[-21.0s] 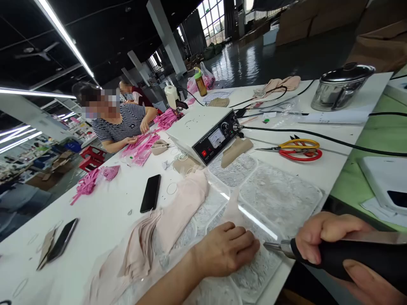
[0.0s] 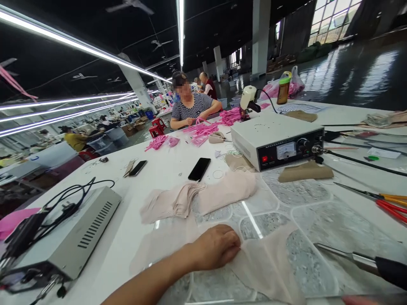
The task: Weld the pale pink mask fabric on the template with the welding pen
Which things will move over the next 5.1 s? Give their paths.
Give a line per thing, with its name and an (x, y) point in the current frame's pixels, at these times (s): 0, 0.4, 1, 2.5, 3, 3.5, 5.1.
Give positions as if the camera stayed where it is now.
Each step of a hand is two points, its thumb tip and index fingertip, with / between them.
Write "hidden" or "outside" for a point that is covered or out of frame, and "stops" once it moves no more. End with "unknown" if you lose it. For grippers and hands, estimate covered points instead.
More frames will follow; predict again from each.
pale pink mask fabric piece: (267, 263) (222, 273) (196, 274) (176, 242) (183, 237) (187, 237) (189, 239)
left hand: (238, 249)/(239, 252) (211, 257)/(212, 256) (181, 266)/(184, 257) (173, 264)/(175, 255) (185, 260)/(185, 251) (200, 244)/(202, 244) (198, 245)/(200, 243)

